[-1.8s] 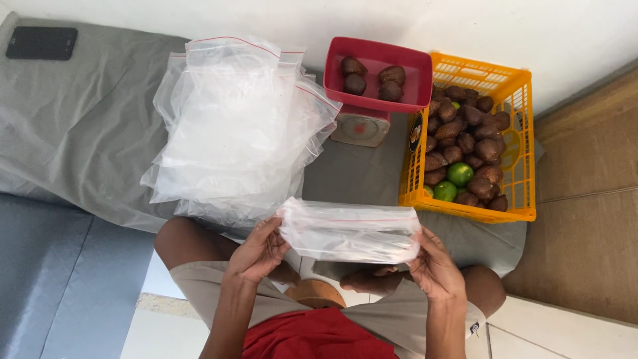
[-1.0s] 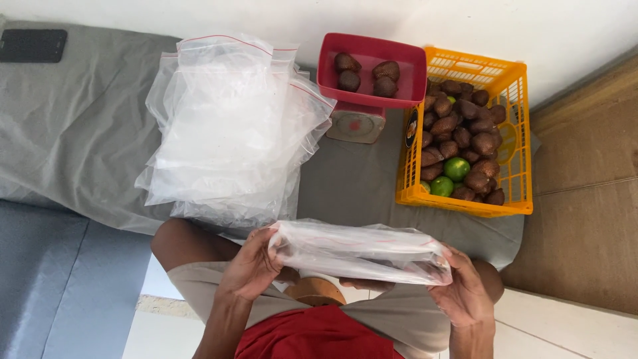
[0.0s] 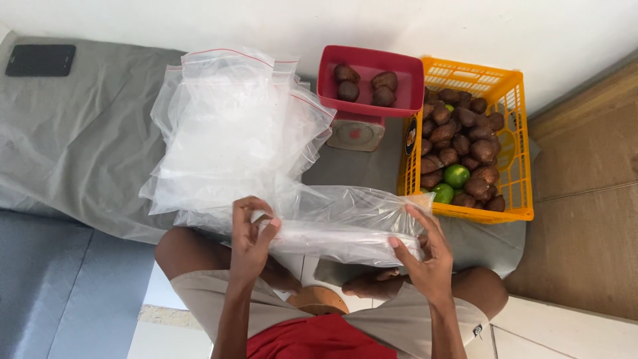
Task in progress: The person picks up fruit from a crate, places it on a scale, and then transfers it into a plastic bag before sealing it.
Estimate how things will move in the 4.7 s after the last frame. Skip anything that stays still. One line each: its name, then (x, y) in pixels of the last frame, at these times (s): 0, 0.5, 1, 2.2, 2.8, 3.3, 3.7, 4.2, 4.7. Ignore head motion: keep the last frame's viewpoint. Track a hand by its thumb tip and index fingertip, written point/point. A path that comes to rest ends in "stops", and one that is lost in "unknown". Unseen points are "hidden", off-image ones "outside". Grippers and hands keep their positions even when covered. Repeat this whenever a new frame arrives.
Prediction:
clear zip plastic bag: (344, 227) (353, 231) (345, 229) (357, 208) (355, 197) (355, 203) (350, 224) (357, 244) (352, 260)
left hand: (276, 220)/(264, 212) (287, 235)/(286, 203) (283, 237)/(271, 183) (293, 231)/(281, 195) (281, 215)/(271, 197) (283, 222)/(282, 207) (280, 222)/(283, 220) (276, 223)/(283, 225) (269, 231)/(267, 243)
right hand: (394, 238)/(408, 209) (402, 240)/(419, 208) (394, 248)/(437, 197) (415, 240)/(432, 211) (420, 225)/(425, 214) (418, 225)/(422, 212) (415, 230)/(407, 217) (441, 251)/(427, 238) (440, 260)/(427, 256)

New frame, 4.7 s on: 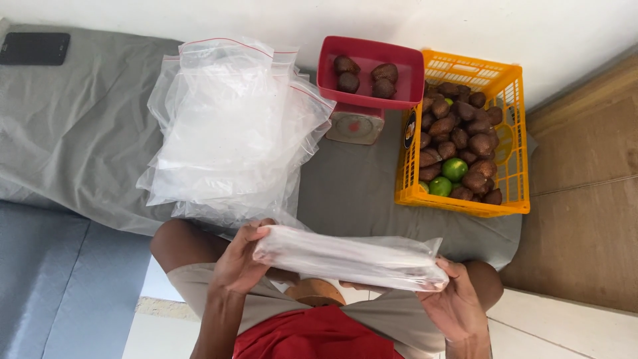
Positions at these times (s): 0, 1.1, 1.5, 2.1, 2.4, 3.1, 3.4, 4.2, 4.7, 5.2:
clear zip plastic bag: (351, 258) (351, 237) (349, 234) (350, 231) (347, 229) (336, 213) (352, 222) (350, 214) (358, 203) (360, 205)
left hand: (267, 229)/(264, 241) (287, 228)/(283, 241) (294, 230)/(290, 211) (305, 247)/(295, 195) (298, 230)/(293, 199) (299, 196)/(300, 182) (306, 222)/(304, 195) (315, 216)/(319, 193) (326, 206)/(323, 181) (327, 203)/(325, 184)
right hand: (438, 259)/(425, 255) (432, 217)/(425, 215) (409, 223)/(413, 207) (413, 216)/(411, 211) (406, 223)/(419, 200) (372, 228)/(374, 211) (403, 217)/(408, 202) (381, 241)/(372, 206) (387, 117)/(389, 104) (334, 69)/(357, 65)

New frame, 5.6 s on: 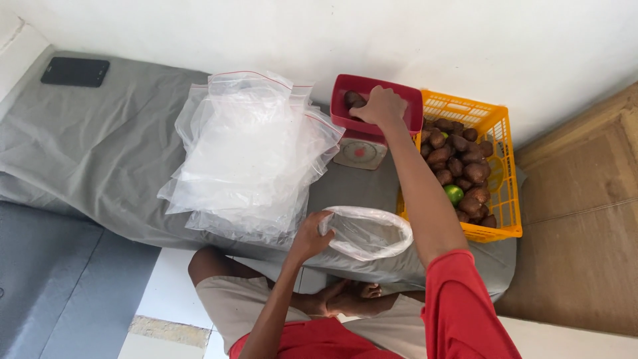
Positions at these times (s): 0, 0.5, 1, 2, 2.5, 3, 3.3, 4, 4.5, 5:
brown salak fruit: (359, 107) (350, 210) (340, 232) stops
brown salak fruit: (352, 99) (352, 99) (352, 99) (352, 99) (352, 99) (352, 99) (361, 87) (351, 231) stops
right hand: (348, 111)/(373, 107) (351, 221)/(358, 193) (335, 242)/(349, 229) (361, 181)/(364, 180) (352, 112)/(355, 95) (346, 110)/(357, 94) (351, 93)/(365, 86) (358, 242)/(349, 229) (360, 244)/(347, 232) (393, 128)/(401, 120)

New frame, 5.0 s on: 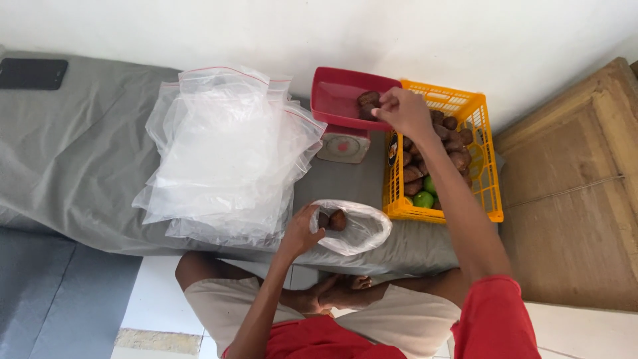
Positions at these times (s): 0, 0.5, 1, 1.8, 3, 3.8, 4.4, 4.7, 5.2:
brown salak fruit: (368, 113) (366, 112) (382, 94) (351, 228) (353, 218) (351, 222) (350, 226) stops
brown salak fruit: (369, 100) (369, 100) (369, 100) (369, 100) (367, 98) (376, 135) (365, 227) (365, 224) (369, 230)
right hand: (372, 114)/(380, 105) (362, 116)/(378, 108) (364, 103)/(388, 96) (355, 237)/(350, 223) (372, 107)/(372, 89) (369, 148)/(382, 132) (359, 234)/(375, 226) (362, 231)/(374, 223) (378, 228)/(390, 228)

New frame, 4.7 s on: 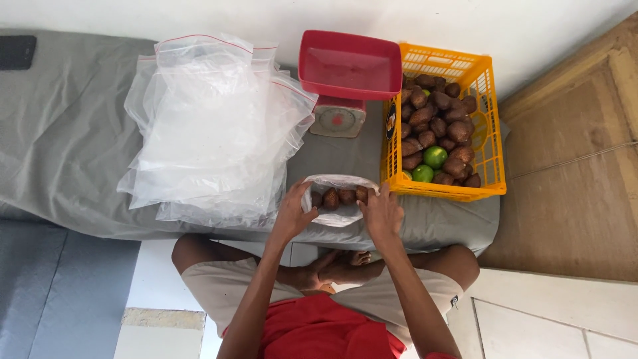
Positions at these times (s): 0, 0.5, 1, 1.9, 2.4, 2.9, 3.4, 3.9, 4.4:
brown salak fruit: (347, 196) (349, 199) (348, 201) (347, 208) (350, 212) hidden hidden hidden (348, 209)
brown salak fruit: (362, 194) (366, 200) (364, 207) (365, 209) (368, 212) (366, 210) stops
left hand: (316, 209)/(312, 181) (317, 209)/(308, 188) (310, 197)/(303, 199) (314, 197)/(305, 198) (305, 200)/(301, 199) (294, 184)/(290, 184) (308, 181)/(296, 184) (322, 189)/(318, 187) (319, 194)/(310, 190)
right hand: (359, 202)/(372, 193) (376, 199)/(388, 198) (376, 210)/(382, 210) (378, 212)/(386, 214) (392, 214)/(400, 215) (402, 216)/(406, 210) (389, 204)/(388, 207) (377, 206)/(380, 204) (381, 206)/(391, 208)

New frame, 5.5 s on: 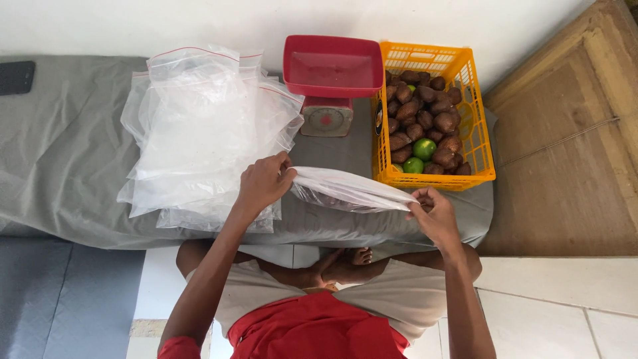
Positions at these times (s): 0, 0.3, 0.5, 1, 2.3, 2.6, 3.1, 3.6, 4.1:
clear zip plastic bag: (351, 190) (352, 189) (352, 192) (354, 200) (351, 207) (349, 203) (353, 188) (342, 182) (344, 190)
brown salak fruit: hidden hidden hidden hidden hidden (315, 199) (311, 194) (307, 189) (303, 184)
brown salak fruit: hidden hidden hidden hidden hidden (330, 202) (326, 199) (322, 196) (317, 193)
brown salak fruit: hidden hidden hidden hidden hidden (346, 206) (342, 204) (338, 202) (334, 199)
left hand: (290, 173)/(288, 171) (300, 173)/(295, 174) (306, 175)/(299, 180) (298, 190)/(300, 189) (304, 190)/(303, 195) (307, 193)/(299, 191) (290, 167)/(289, 162) (292, 167)/(286, 166) (294, 172)/(295, 173)
right hand: (408, 203)/(410, 200) (398, 198)/(401, 200) (405, 194)/(403, 195) (409, 202)/(405, 204) (402, 206)/(401, 207) (397, 209)/(405, 209) (417, 199)/(419, 192) (387, 190)/(391, 193) (395, 193)/(392, 191)

